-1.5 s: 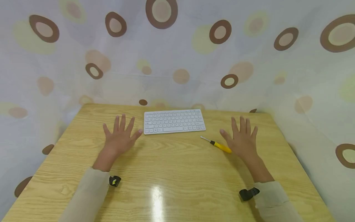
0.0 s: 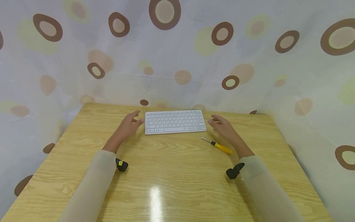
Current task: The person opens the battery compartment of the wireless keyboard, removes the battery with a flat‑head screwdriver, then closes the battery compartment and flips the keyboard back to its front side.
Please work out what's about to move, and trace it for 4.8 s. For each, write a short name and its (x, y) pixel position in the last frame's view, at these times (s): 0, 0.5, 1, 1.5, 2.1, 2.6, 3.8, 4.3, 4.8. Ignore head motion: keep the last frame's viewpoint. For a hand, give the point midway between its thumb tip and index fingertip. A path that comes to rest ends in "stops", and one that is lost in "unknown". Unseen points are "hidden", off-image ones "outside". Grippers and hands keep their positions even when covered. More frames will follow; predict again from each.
white wireless keyboard: (175, 122) (175, 122) (174, 122) (174, 122) (169, 124) (162, 129) (164, 146) (170, 153) (178, 156)
left hand: (147, 115) (149, 114) (151, 114) (151, 114) (146, 117) (138, 121) (138, 134) (144, 140) (151, 142)
right hand: (213, 118) (207, 123) (206, 124) (206, 125) (201, 127) (196, 131) (199, 151) (207, 161) (215, 165)

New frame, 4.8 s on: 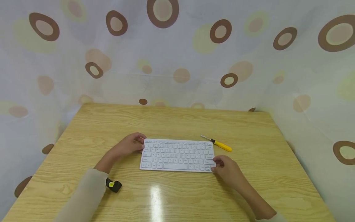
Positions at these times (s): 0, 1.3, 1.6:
white wireless keyboard: (178, 155) (178, 150) (175, 146)
left hand: (150, 141) (151, 133) (150, 127)

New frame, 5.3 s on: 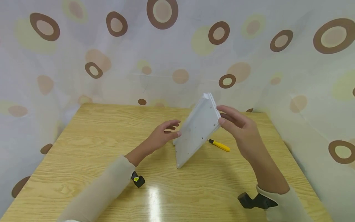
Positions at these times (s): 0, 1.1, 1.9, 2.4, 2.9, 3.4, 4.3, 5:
white wireless keyboard: hidden (211, 136) (211, 134) (202, 135) (192, 142) (180, 149) (174, 155) (174, 156)
small white battery cover: hidden (222, 111) (222, 109) (215, 112) (209, 122) (201, 134) (198, 143) (198, 144)

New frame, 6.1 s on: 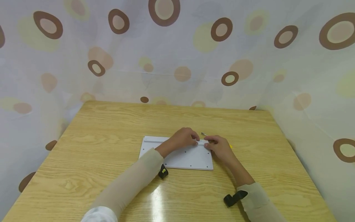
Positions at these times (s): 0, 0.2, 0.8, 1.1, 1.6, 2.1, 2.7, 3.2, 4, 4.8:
small white battery cover: (201, 142) (201, 142) (201, 142) (202, 142) (202, 141) (194, 135) (153, 126) (141, 129) hidden (139, 130)
left hand: (202, 141) (201, 141) (202, 141) (202, 141) (202, 141) (194, 134) (157, 125) (144, 129) (158, 126) (191, 137)

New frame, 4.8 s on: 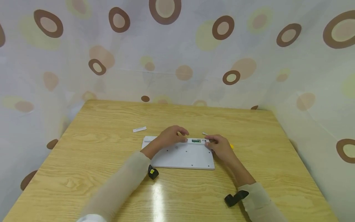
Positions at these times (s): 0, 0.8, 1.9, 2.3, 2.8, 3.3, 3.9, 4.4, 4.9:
yellow-handled screwdriver: (206, 134) (206, 134) (219, 138) (220, 133) (212, 129) (209, 134) (197, 134) (210, 136) (215, 138)
right hand: (208, 140) (223, 134) (230, 136) (231, 126) (227, 119) (223, 121) (209, 126) (226, 126) (232, 132)

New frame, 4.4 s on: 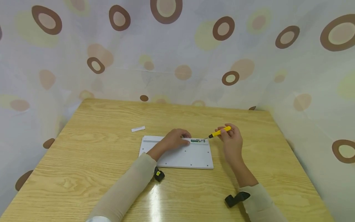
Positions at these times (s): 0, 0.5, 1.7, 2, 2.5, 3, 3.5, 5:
yellow-handled screwdriver: (216, 134) (219, 138) (219, 138) (221, 136) (219, 137) (218, 151) (227, 147) (242, 149)
right hand: (225, 126) (230, 133) (232, 133) (233, 132) (229, 131) (224, 151) (232, 150) (244, 145)

